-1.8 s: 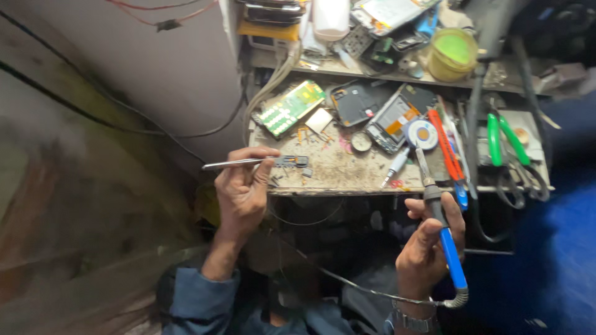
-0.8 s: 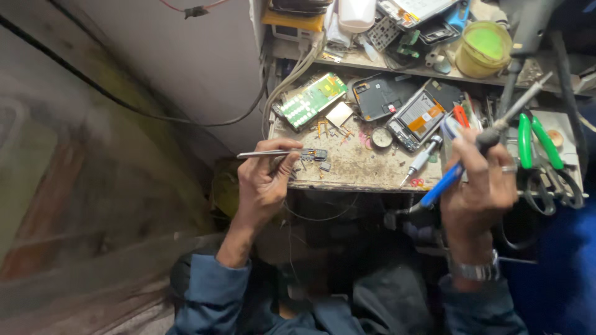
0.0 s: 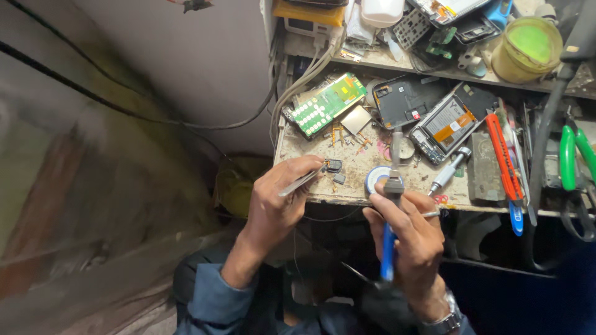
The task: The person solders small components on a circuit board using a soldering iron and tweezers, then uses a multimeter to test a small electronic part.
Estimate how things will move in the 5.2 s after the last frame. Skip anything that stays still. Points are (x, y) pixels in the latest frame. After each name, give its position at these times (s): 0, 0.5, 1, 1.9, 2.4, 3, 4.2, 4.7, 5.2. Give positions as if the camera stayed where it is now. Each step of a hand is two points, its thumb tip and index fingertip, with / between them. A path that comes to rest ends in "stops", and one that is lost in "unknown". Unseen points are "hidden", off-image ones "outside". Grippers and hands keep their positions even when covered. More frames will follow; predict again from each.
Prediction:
blue soldering iron: (391, 214) (476, 219) (469, 241) (466, 249) (395, 269) (447, 254) (441, 237) stops
metal tweezers: (302, 181) (300, 185) (302, 184) (300, 184) (305, 180) (304, 181) (304, 181) (310, 193) (310, 194)
left hand: (320, 175)/(316, 162) (318, 179)/(316, 167) (324, 176)/(320, 162) (323, 178)/(319, 164) (324, 175)/(321, 163) (323, 176)/(319, 164) (325, 177)/(323, 163) (322, 181)/(326, 170) (319, 182)/(326, 171)
right hand: (368, 206)/(379, 191) (466, 196)/(473, 185) (455, 227)/(459, 217) (450, 234)/(457, 225) (388, 264)/(390, 243) (431, 235)/(429, 235) (430, 219)/(423, 221) stops

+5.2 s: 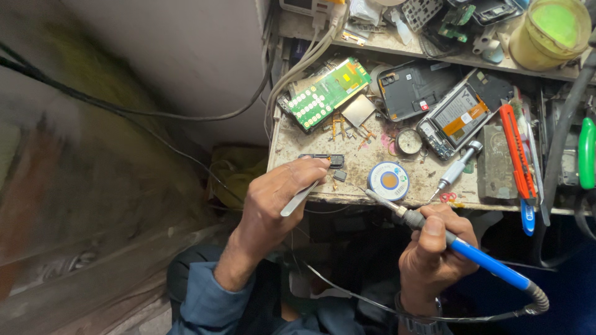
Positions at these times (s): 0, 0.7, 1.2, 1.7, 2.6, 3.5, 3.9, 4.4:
blue soldering iron: (445, 237) (442, 236) (444, 237) (438, 236) (440, 236) (404, 229) (400, 228) (399, 228)
right hand: (434, 218)/(425, 218) (427, 219)/(423, 214) (432, 218)/(425, 220) (424, 218)/(420, 217) (427, 217)/(419, 218) (388, 208)/(392, 201) (385, 206)/(387, 203) (383, 206)/(385, 202)

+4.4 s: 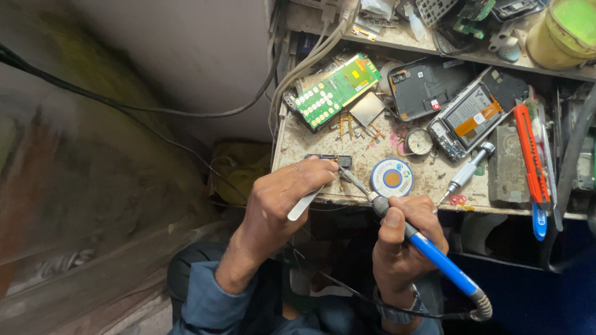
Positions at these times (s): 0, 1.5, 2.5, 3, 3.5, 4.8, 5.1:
blue soldering iron: (408, 231) (403, 234) (401, 237) (404, 237) (404, 241) (464, 242) (461, 240)
right hand: (392, 208)/(394, 203) (386, 211)/(393, 205) (386, 215)/(392, 208) (389, 217)/(396, 210) (387, 221)/(398, 211) (442, 221)/(458, 214) (438, 220)/(449, 213)

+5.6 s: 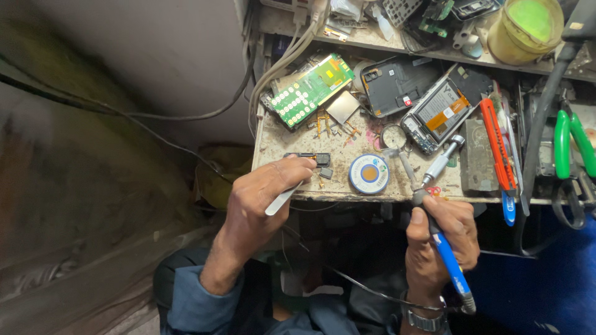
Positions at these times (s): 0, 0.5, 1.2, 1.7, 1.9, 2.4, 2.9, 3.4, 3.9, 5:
blue soldering iron: (435, 228) (397, 264) (417, 239) (414, 238) (413, 238) (414, 237) (416, 237) (415, 237) (417, 237) (395, 226)
right hand: (414, 208)/(425, 202) (382, 251)/(391, 237) (402, 226)/(400, 222) (399, 225)/(399, 221) (400, 224)/(400, 222) (399, 225)/(399, 221) (401, 225)/(401, 221) (401, 224)/(399, 220) (402, 223)/(400, 221) (380, 208)/(380, 202)

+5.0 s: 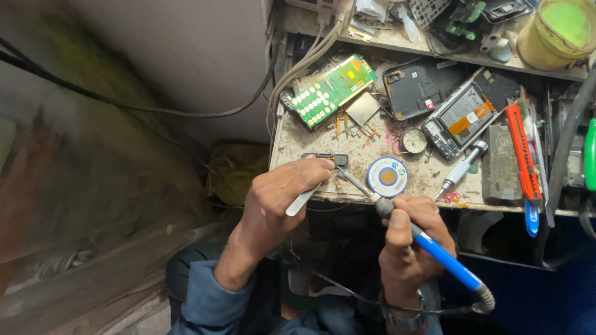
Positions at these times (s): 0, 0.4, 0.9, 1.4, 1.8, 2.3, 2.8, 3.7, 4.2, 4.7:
blue soldering iron: (413, 231) (404, 229) stops
right hand: (398, 212)/(398, 206) (388, 210)/(392, 203) stops

